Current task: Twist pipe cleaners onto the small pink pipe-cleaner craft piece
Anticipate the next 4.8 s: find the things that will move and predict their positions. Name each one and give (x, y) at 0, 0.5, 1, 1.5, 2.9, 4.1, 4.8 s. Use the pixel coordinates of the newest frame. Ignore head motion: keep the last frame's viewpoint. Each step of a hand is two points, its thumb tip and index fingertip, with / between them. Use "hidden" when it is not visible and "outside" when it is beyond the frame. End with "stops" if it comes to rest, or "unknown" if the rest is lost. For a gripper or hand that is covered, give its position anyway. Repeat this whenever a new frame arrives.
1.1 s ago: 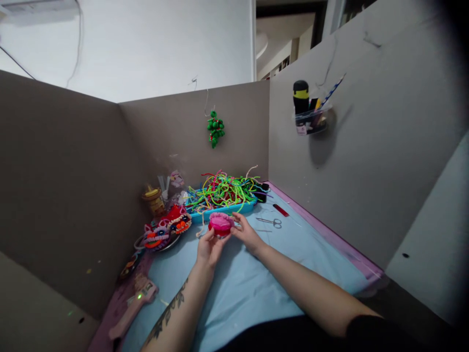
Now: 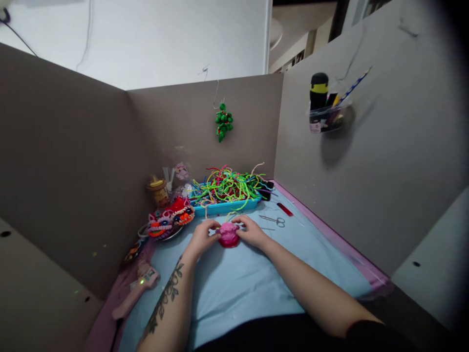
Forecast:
left hand: (220, 235)/(221, 228) (221, 240)/(223, 233) (223, 240)/(228, 238) (228, 238)/(233, 237) (229, 230)/(230, 232) (225, 225)/(227, 230) (230, 240)/(231, 225)
right hand: (240, 232)/(232, 224) (236, 229)/(231, 228) (239, 234)/(232, 234) stops

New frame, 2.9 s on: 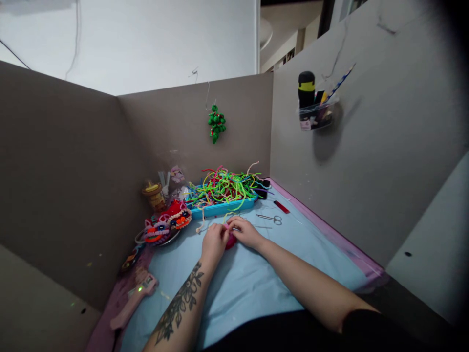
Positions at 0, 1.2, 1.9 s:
left hand: (227, 231)/(228, 233) (223, 227)/(225, 231) (228, 242)/(228, 226)

